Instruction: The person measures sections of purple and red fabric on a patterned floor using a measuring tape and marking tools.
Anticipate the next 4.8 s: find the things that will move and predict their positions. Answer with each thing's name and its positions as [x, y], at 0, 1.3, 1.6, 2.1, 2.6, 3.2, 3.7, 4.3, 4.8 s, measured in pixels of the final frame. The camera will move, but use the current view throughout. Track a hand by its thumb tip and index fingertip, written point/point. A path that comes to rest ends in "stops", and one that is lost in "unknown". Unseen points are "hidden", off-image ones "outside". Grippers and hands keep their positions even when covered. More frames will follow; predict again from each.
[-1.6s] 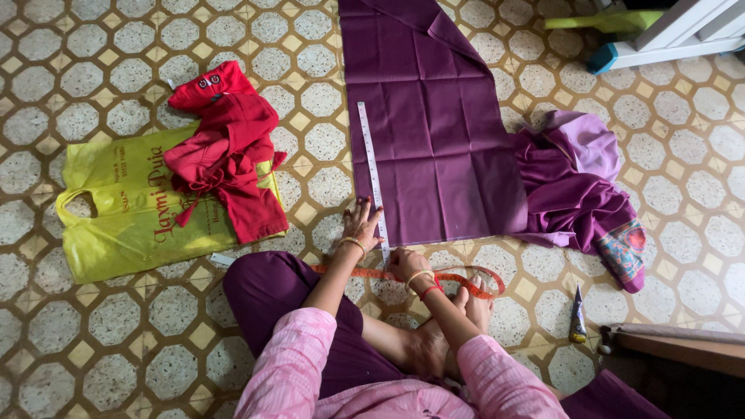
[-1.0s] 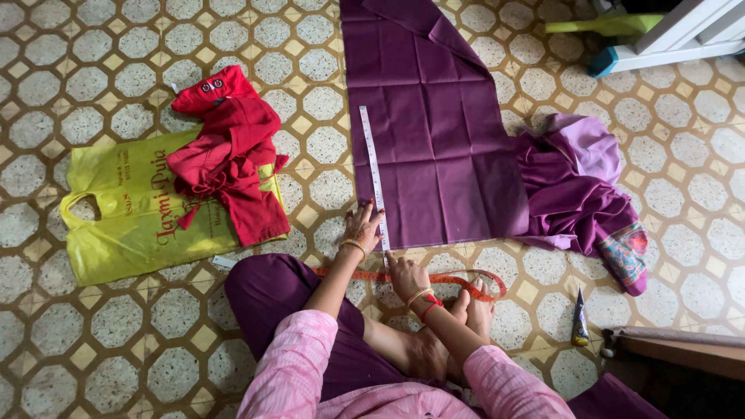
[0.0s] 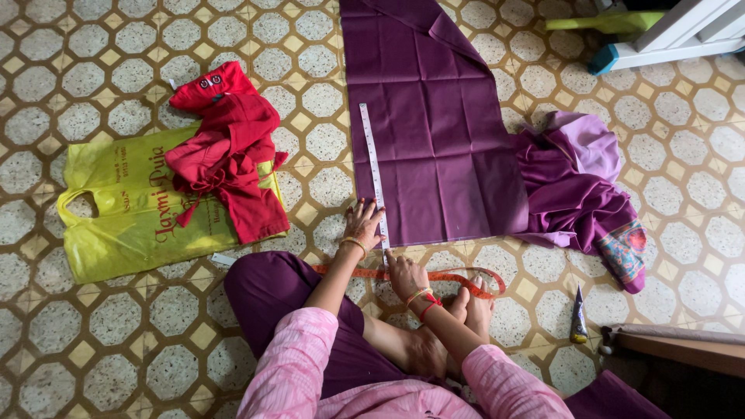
white and orange measuring tape: [387, 254] [385, 250] [385, 247] [385, 245] [387, 238] [389, 239] [393, 230] stops
blue tailor's chalk: hidden hidden hidden hidden hidden [411, 169] [383, 90] [373, 94] [426, 153]
right hand: [395, 269]/[389, 246] [388, 263]/[388, 251] [389, 257]/[388, 242] [387, 257]/[390, 253] [385, 254]/[390, 249] [410, 164]/[406, 166] [386, 90]/[385, 84] [376, 92]/[373, 89] [435, 124]/[429, 140]

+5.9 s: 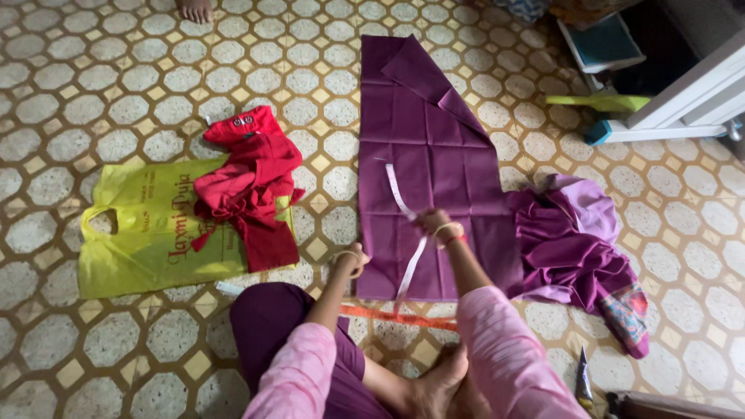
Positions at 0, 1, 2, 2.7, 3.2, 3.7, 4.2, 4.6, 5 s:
white and orange measuring tape: [410, 270] [443, 256] [469, 221] [465, 216] [465, 216] [465, 217] [460, 209] [386, 183] [437, 185]
blue tailor's chalk: hidden hidden hidden hidden hidden hidden [469, 187] [408, 176] [403, 179]
left hand: [367, 262]/[355, 256] [393, 225]/[380, 199] [387, 214]/[375, 188] stops
right hand: [416, 219]/[415, 220] [430, 190]/[428, 184] [448, 185]/[450, 184] [450, 185]/[452, 185] [447, 183]/[453, 182] [446, 185]/[453, 185] [477, 171]/[467, 175] [409, 171]/[404, 167] [402, 176]/[400, 181]

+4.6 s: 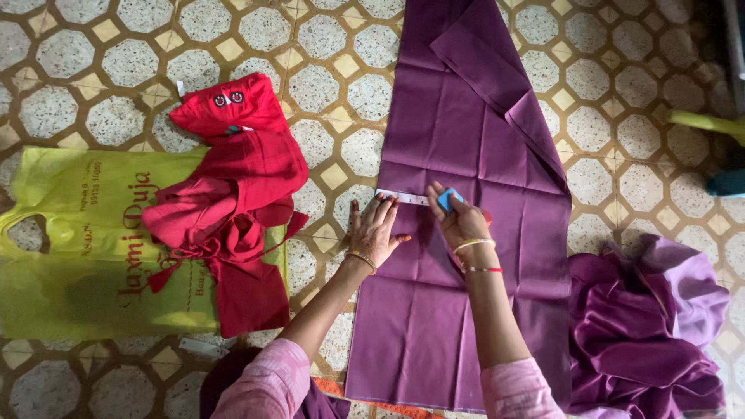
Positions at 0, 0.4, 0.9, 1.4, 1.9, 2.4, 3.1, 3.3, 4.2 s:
white and orange measuring tape: [417, 199] [484, 216] [488, 216] [489, 216] [490, 215] [491, 213] [486, 215] [486, 217] [479, 225]
blue tailor's chalk: [448, 200] [440, 198] [445, 209] [446, 206] [414, 182] [412, 183] [383, 182] [393, 167] [421, 182]
right hand: [452, 195]/[445, 186] [440, 194]/[435, 197] [443, 208]/[447, 207] [443, 203]/[449, 204] [419, 183]/[421, 173] [419, 185]/[419, 177] [392, 180]/[391, 172] [399, 172]/[397, 165] [422, 187]/[425, 173]

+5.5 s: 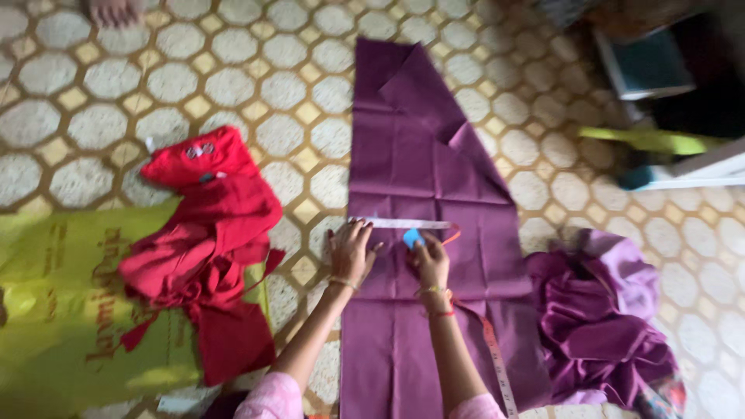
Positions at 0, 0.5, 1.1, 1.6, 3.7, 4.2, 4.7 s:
white and orange measuring tape: [454, 236] [455, 284] [500, 245] [464, 293] [413, 242] stops
blue tailor's chalk: [412, 239] [379, 264] [351, 307] hidden hidden hidden [336, 276]
large tailor's scissors: hidden hidden hidden hidden hidden [566, 269] [436, 328]
left hand: [384, 250]/[370, 228] [377, 238]/[383, 247] [340, 267]/[350, 271] [449, 236]/[450, 236] [452, 182]/[449, 170] [465, 260]/[472, 263] [334, 251]/[335, 243]
right hand: [418, 242]/[420, 234] [474, 311]/[500, 309] [522, 235]/[526, 237] [614, 246]/[621, 237] unknown

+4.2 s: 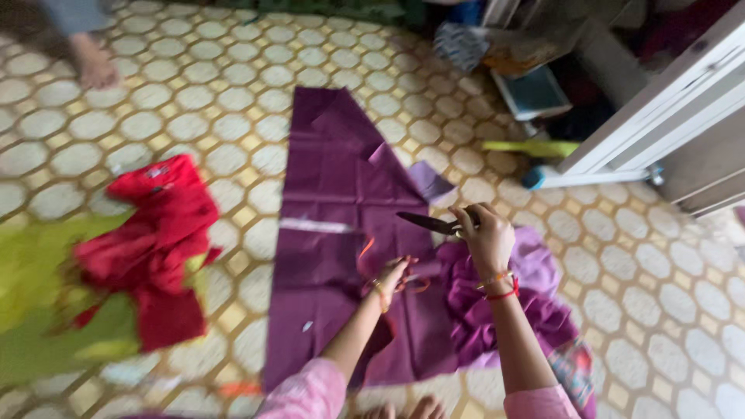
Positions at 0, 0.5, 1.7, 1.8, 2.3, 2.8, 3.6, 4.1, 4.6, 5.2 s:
white and orange measuring tape: [368, 250] [368, 250] [390, 249] [389, 245] [394, 293] [391, 302] [372, 294] [363, 286] [384, 282] [390, 284]
large tailor's scissors: [440, 223] [365, 292] [336, 327] stops
crumpled red garment: [151, 258] [151, 258] [151, 258] [151, 258] [188, 240] [247, 242] [250, 242] [254, 251] [268, 240] [270, 250]
left hand: [408, 258]/[415, 260] [297, 253]/[299, 248] [308, 261]/[312, 257] [306, 258]/[309, 255] [252, 221]/[236, 214] [268, 228]/[272, 231] [281, 237]/[277, 223] [287, 242]/[288, 233] [288, 237]/[291, 226] [297, 239]/[298, 235]
right hand: [454, 209]/[466, 214] [369, 283]/[383, 285] [340, 236]/[343, 227] [336, 231]/[342, 224] [356, 229]/[357, 229] [370, 231]/[375, 223] [300, 196]/[312, 182] [308, 216]/[302, 217] [315, 242]/[325, 226] [348, 234]/[358, 226]

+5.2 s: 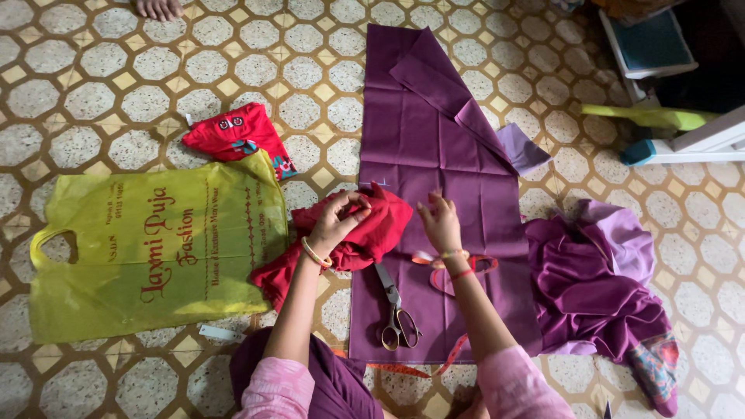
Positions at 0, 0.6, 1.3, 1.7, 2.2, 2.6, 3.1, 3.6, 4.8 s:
white and orange measuring tape: [466, 267] [476, 265] [445, 286] [447, 285] [448, 287] [456, 284] [435, 288] [436, 287] [435, 280]
crumpled red garment: [349, 235] [347, 235] [367, 240] [364, 238] [361, 240] [360, 237] [346, 234] stops
left hand: [367, 213]/[366, 208] [362, 215]/[367, 206] [363, 219]/[358, 216] [367, 231]/[343, 252] [368, 218]/[377, 215] [355, 226]/[364, 219] [361, 236]/[380, 225] [372, 242]/[378, 238] [373, 241]/[378, 236]
right hand: [417, 205]/[428, 196] [384, 198]/[383, 194] [468, 249]/[470, 247] [473, 255]/[474, 252] [472, 260]/[473, 257] [516, 243]/[514, 233] [413, 249]/[409, 244] [408, 240]/[417, 237] [417, 233]/[420, 228]

